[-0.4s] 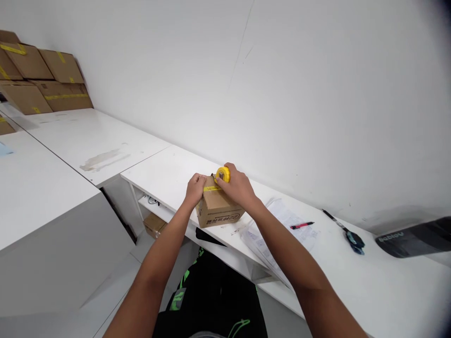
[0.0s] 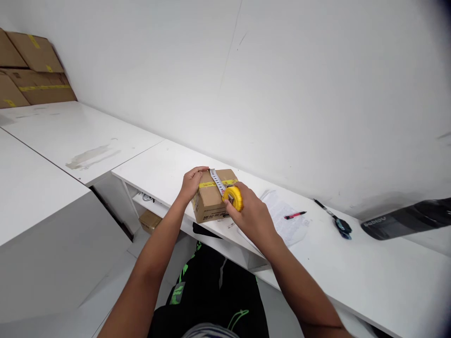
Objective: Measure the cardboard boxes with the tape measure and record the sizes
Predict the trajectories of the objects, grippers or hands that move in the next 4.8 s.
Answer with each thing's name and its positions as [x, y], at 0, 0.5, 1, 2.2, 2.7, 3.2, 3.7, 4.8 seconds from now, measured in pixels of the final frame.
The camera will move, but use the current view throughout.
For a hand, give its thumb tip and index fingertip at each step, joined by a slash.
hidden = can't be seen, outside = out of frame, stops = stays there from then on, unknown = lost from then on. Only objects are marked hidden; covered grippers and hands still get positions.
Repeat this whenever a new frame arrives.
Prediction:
small cardboard box: [214, 196] [215, 196] [215, 197] [218, 200] [219, 200] [218, 199] [212, 196] [207, 211]
yellow tape measure: [233, 197] [237, 196] [206, 170] [254, 183] [259, 186] [258, 186] [262, 185] [195, 177]
left hand: [202, 173]/[209, 169] [202, 173]/[209, 170] [198, 171]/[202, 169] [206, 172]/[209, 174] [207, 172]/[209, 174] [206, 172]/[208, 174] [197, 171]/[201, 171] [199, 192]/[193, 176]
right hand: [229, 202]/[231, 186] [231, 198]/[238, 180] [206, 176]/[208, 161] [257, 193]/[254, 182] [262, 195]/[260, 185] [260, 196]/[259, 185] [264, 187]/[259, 184] [192, 184]/[195, 171]

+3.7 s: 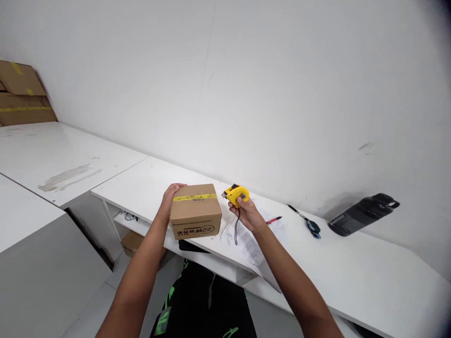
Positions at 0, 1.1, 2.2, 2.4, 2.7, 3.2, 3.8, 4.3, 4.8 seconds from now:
small cardboard box: [195, 210] [190, 224] [188, 216] [189, 216] [202, 216] [205, 205] [200, 202] stops
yellow tape measure: [236, 195] [176, 192] [227, 201] [226, 199] [216, 194] [200, 183] [196, 180] stops
red pen: [274, 220] [274, 220] [274, 220] [274, 220] [274, 220] [274, 220] [288, 212] [302, 226] [298, 226]
left hand: [179, 187]/[182, 187] [178, 206]/[174, 192] [180, 203]/[170, 191] [183, 202]/[173, 190] [199, 199]/[188, 188] [207, 194]/[200, 187] [239, 238]/[237, 224] [285, 231]/[286, 233] [286, 237]/[284, 234]
right hand: [236, 197]/[234, 194] [171, 199]/[175, 187] [227, 210]/[230, 202] [227, 207]/[228, 198] [217, 202]/[220, 194] [254, 184]/[250, 174] [293, 214]/[291, 213] [303, 216]/[298, 224] [295, 217]/[296, 227]

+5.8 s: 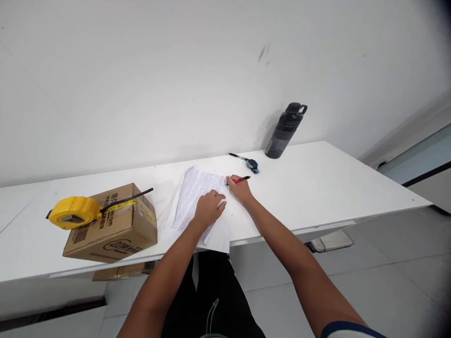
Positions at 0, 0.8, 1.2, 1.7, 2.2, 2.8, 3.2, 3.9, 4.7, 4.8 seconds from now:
red pen: [239, 180] [240, 180] [241, 180] [241, 179] [244, 180] [226, 191] [232, 190] [244, 181] [223, 188] [218, 194]
stack of paper sheets: [200, 206] [200, 206] [200, 206] [200, 206] [200, 206] [202, 208] [208, 213] [208, 213] [202, 232] [202, 232]
left hand: [223, 202]/[224, 198] [224, 202]/[224, 198] [224, 202]/[225, 198] [224, 202]/[225, 198] [224, 201]/[224, 198] [199, 208]/[193, 197] [210, 229]/[201, 212] [193, 232]/[184, 218] [30, 266]/[3, 248] [38, 246]/[20, 224]
right hand: [227, 178]/[233, 186] [228, 179]/[235, 186] [229, 178]/[235, 186] [230, 178]/[236, 185] [235, 170]/[234, 174] [223, 184]/[217, 184] [223, 187]/[223, 183] [238, 174]/[237, 170] [238, 189]/[238, 182] [222, 187]/[223, 183]

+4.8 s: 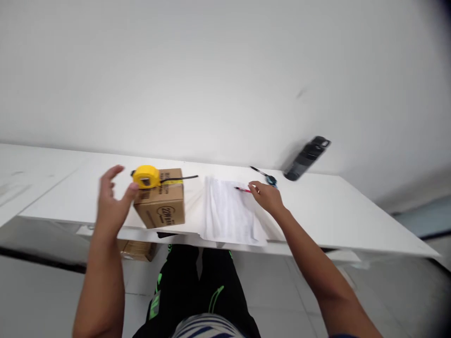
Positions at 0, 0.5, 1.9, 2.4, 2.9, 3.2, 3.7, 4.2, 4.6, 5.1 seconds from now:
small cardboard box: [160, 199] [164, 208] [165, 202] [164, 208] [167, 199] [169, 201] [170, 195] [170, 195] [168, 200] [157, 209]
yellow tape measure: [146, 177] [145, 182] [194, 183] [142, 185] [156, 169] [164, 178] [196, 196] [193, 193] [165, 179] [172, 164]
left hand: [135, 184]/[124, 168] [138, 200]/[132, 183] [145, 203]/[135, 188] [142, 203]/[132, 189] [175, 211]/[153, 198] [179, 212]/[168, 200] [180, 212]/[170, 201] [180, 212]/[170, 201] [179, 212]/[168, 201] [153, 238]/[137, 224]
right hand: [249, 187]/[248, 184] [137, 192]/[134, 161] [189, 189]/[182, 176] [133, 192]/[127, 176] [147, 169]/[151, 163] [154, 180]/[155, 172] [186, 201]/[185, 190] [182, 197]/[181, 187] [154, 180]/[156, 172] [162, 165]/[165, 156]

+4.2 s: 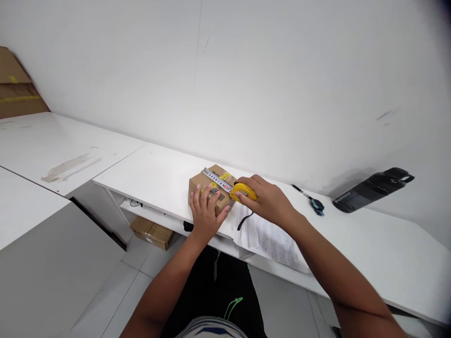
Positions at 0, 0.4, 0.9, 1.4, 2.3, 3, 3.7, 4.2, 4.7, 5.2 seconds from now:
small cardboard box: [213, 189] [212, 193] [202, 198] [200, 196] [209, 199] [206, 197] [206, 196] [204, 187] stops
yellow tape measure: [242, 192] [215, 173] [225, 161] [195, 178] [219, 183] [217, 183] [217, 179] [276, 245] [291, 221] [298, 225]
red pen: [291, 210] [291, 210] [291, 210] [291, 210] [291, 210] [291, 210] [291, 210] [291, 210] [300, 197] [314, 204]
left hand: [226, 207]/[219, 194] [225, 206]/[218, 193] [201, 223]/[190, 207] [185, 215]/[171, 199] [185, 192]/[183, 180] [184, 191]/[183, 180] [194, 199]/[182, 182] [284, 254]/[277, 245] [299, 221]/[288, 221] [309, 228]/[292, 230]
right hand: [238, 192]/[236, 183] [211, 172]/[211, 164] [223, 159]/[224, 151] [194, 182]/[188, 168] [220, 186]/[215, 176] [216, 187]/[210, 173] [216, 190]/[221, 162] [309, 219]/[311, 202] [301, 197]/[295, 196] [298, 196]/[296, 205]

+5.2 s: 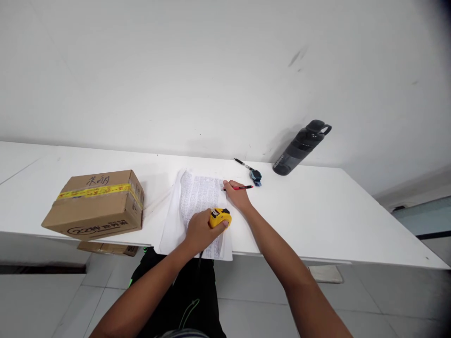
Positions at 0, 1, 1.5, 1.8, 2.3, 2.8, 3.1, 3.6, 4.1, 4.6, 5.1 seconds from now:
yellow tape measure: [220, 218] [220, 219] [221, 220] [221, 218] [221, 218] [220, 219] [220, 223] [191, 236] outside outside [34, 210]
red pen: [238, 188] [238, 188] [239, 189] [239, 189] [239, 188] [241, 190] [232, 192] [218, 191] [218, 191] [218, 191] hidden
left hand: [227, 221]/[216, 225] [228, 223]/[215, 226] [228, 223]/[214, 226] [227, 224]/[214, 225] [227, 225]/[216, 212] [227, 226]/[215, 213] [228, 233]/[215, 216] [196, 249]/[185, 217] outside outside [53, 237]/[28, 220]
right hand: [225, 182]/[226, 191] [225, 184]/[226, 193] [225, 184]/[229, 193] [227, 184]/[229, 193] [227, 184]/[229, 192] [228, 182]/[227, 188] [229, 186]/[231, 180] [221, 194]/[222, 181] [50, 330]/outside outside [22, 236]/[45, 213]

